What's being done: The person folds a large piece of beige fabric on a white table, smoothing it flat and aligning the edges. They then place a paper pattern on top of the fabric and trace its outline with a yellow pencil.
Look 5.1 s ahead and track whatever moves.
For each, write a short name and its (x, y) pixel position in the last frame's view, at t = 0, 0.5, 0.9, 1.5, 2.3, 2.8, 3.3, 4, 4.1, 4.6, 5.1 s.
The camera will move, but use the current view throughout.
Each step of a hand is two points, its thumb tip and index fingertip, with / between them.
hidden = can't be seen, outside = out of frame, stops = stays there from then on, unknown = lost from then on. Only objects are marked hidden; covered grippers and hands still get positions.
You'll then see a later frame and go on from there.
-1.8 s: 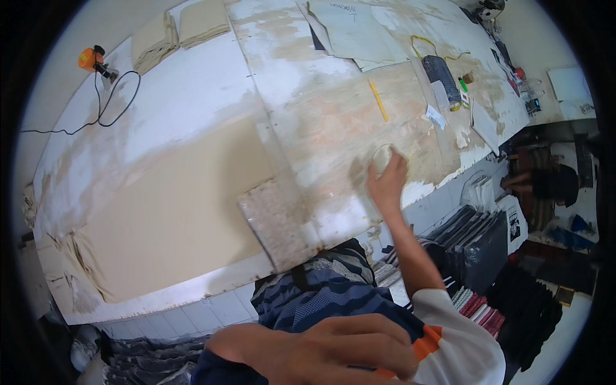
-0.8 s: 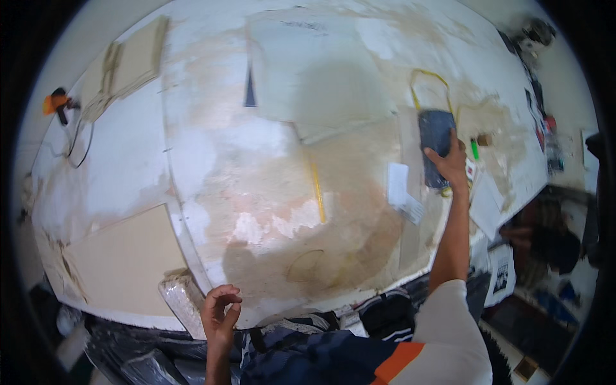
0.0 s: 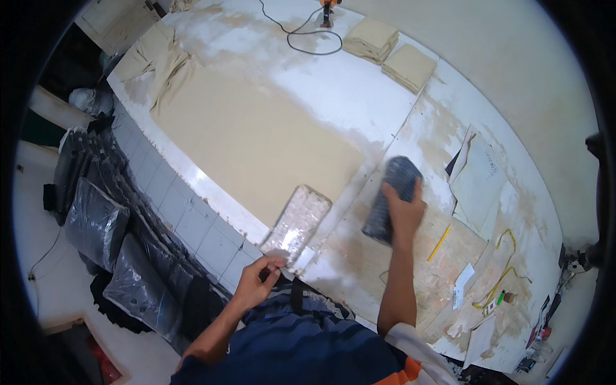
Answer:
long beige fabric: (241, 135) (241, 135) (241, 135) (241, 135) (241, 135) (146, 51) (120, 53) (139, 69) (136, 67) (138, 72) (131, 58)
dark blue block weight: (393, 199) (355, 156) (339, 149) stops
left hand: (276, 272)/(280, 263) (185, 283)/(184, 277) (168, 219)/(169, 213) (120, 172)/(122, 171) (124, 84)/(127, 77) (118, 70)/(118, 70) (144, 49)/(151, 44) (135, 53)/(139, 50) (134, 57)/(137, 54) (161, 49)/(164, 45) (155, 28)/(156, 29)
right hand: (386, 187)/(419, 180) (362, 149)/(396, 141) (325, 124)/(344, 119) (130, 108)/(131, 107) (133, 88)/(134, 90) (126, 64)/(129, 67) (91, 54)/(95, 53) (115, 88)/(120, 91) (116, 85)/(121, 86) (107, 87)/(116, 85) (105, 77)/(113, 79)

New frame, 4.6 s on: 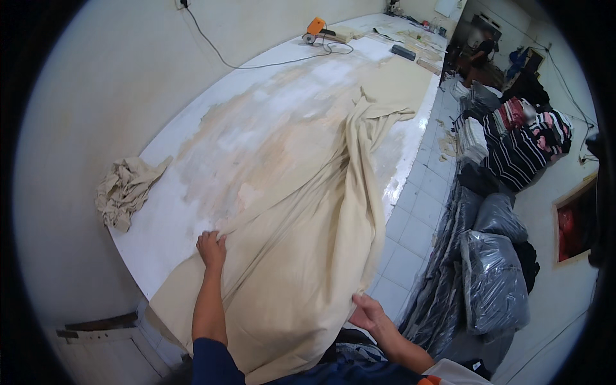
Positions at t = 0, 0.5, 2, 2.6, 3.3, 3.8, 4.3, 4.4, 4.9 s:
long beige fabric: (313, 221) (293, 215) (315, 215) (311, 216) (315, 215) (317, 217) (308, 209) (293, 213) (313, 214)
left hand: (222, 237)/(216, 231) (168, 232)/(171, 236) (287, 290)/(284, 277) (254, 256)/(260, 266) (250, 241)/(253, 242) (219, 256)/(213, 248) (215, 233)/(218, 241) (194, 216)/(202, 222) (211, 263)/(208, 261)
right hand: (354, 300)/(334, 288) (336, 308)/(332, 286) (281, 283)/(286, 268) (305, 313)/(299, 296) (301, 311)/(297, 305) (324, 315)/(326, 314) (330, 282)/(322, 284) (336, 283)/(328, 282) (325, 299)/(325, 302)

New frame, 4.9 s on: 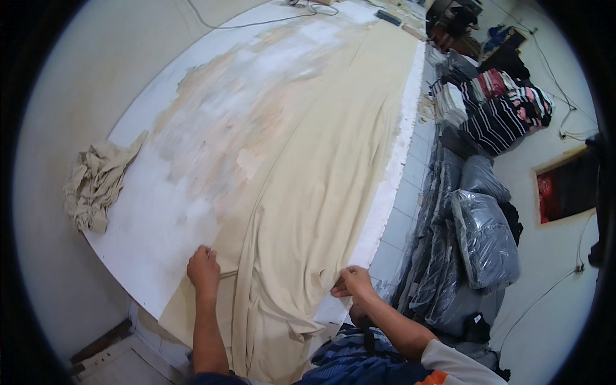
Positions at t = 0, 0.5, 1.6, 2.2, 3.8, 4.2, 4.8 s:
long beige fabric: (322, 178) (312, 195) (289, 220) (292, 244) (255, 316) (254, 313) (264, 299)
left hand: (211, 250)/(207, 248) (259, 342)/(247, 340) (205, 355)/(208, 353) (228, 376)/(235, 371) (236, 329)/(248, 331) (238, 359)/(247, 360) (190, 343)/(212, 342)
right hand: (343, 268)/(341, 271) (302, 306)/(310, 314) (293, 309)/(284, 305) (292, 334)/(268, 326) outside outside outside/(244, 379)

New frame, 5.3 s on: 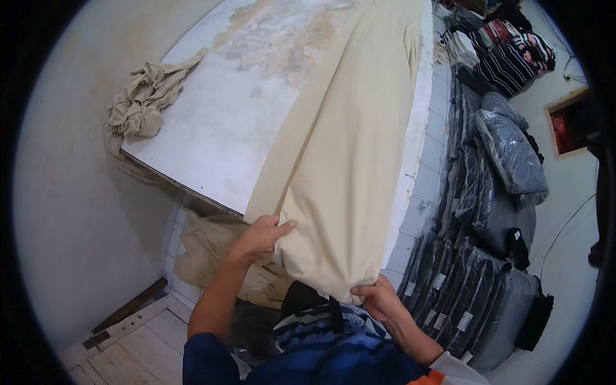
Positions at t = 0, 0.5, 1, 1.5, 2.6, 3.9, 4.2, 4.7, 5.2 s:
long beige fabric: (346, 140) (340, 131) (347, 122) (355, 124) (348, 123) (341, 121) (339, 119) (352, 117) (356, 121)
left hand: (293, 220)/(295, 233) (237, 208)/(248, 203) (256, 201)/(267, 204) (275, 198)/(276, 206) (247, 177)/(262, 181) (245, 188)/(239, 200) (248, 187)/(239, 191) (264, 174)/(285, 185) (255, 233)/(256, 236)
right hand: (354, 282)/(347, 271) (344, 263)/(331, 260) (328, 235)/(317, 239) (357, 258)/(351, 257) (351, 230)/(340, 227) (334, 245)/(329, 245) (313, 248)/(321, 246) (370, 243)/(362, 234) (362, 255)/(359, 257)

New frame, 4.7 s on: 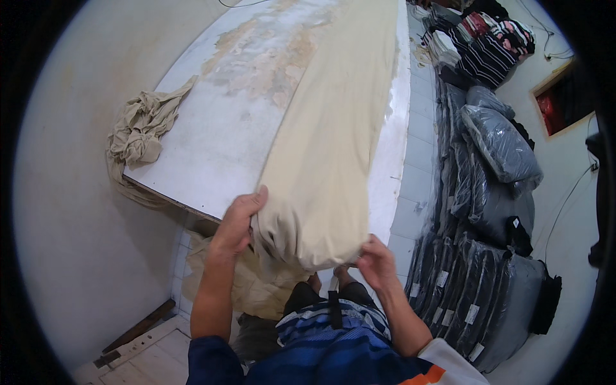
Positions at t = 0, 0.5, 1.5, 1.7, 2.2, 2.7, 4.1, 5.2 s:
long beige fabric: (332, 130) (340, 133) (325, 168) (329, 165) (335, 152) (337, 150) (326, 150) (333, 148)
left hand: (257, 188)/(277, 198) (255, 247)/(257, 250) (268, 252)/(264, 251) (268, 254)/(264, 254) (260, 243)/(261, 249) (258, 238)/(262, 243) (197, 216)/(208, 214) (238, 235)/(245, 239)
right hand: (361, 245)/(354, 237) (358, 259)/(356, 261) (364, 281)/(359, 263) (363, 280)/(360, 269) (354, 273)/(348, 274) (351, 263)/(350, 263) (347, 254)/(341, 246) (347, 260)/(348, 261)

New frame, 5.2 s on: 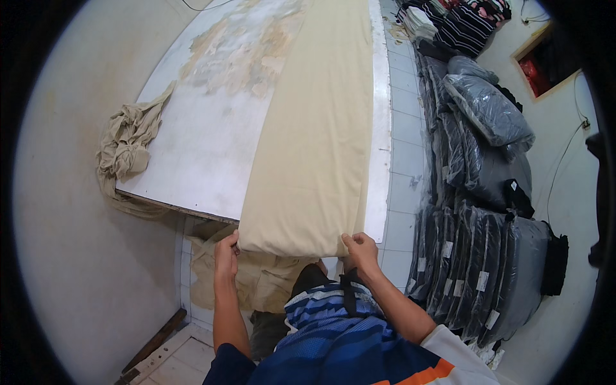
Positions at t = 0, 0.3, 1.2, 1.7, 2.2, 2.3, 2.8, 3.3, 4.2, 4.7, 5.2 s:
long beige fabric: (318, 130) (317, 131) (316, 133) (318, 126) (317, 124) (316, 123) (320, 124) (319, 127) (313, 126) (316, 120) (318, 106)
left hand: (235, 229)/(242, 232) (236, 221)/(246, 221) (240, 222)/(240, 226) (238, 217)/(247, 226) (238, 204)/(246, 215) (237, 206)/(238, 215) (239, 207)/(238, 215) (232, 216)/(232, 220) (232, 223)/(246, 224) (236, 227)/(242, 228) (235, 229)/(227, 228)
right hand: (348, 240)/(349, 241) (346, 234)/(350, 236) (353, 248)/(354, 250) (367, 233)/(371, 233) (363, 215)/(366, 217) (361, 216)/(365, 216) (357, 204)/(355, 206) (363, 203)/(368, 206) (349, 233)/(347, 229) (352, 205)/(350, 211) (350, 192)/(350, 196)

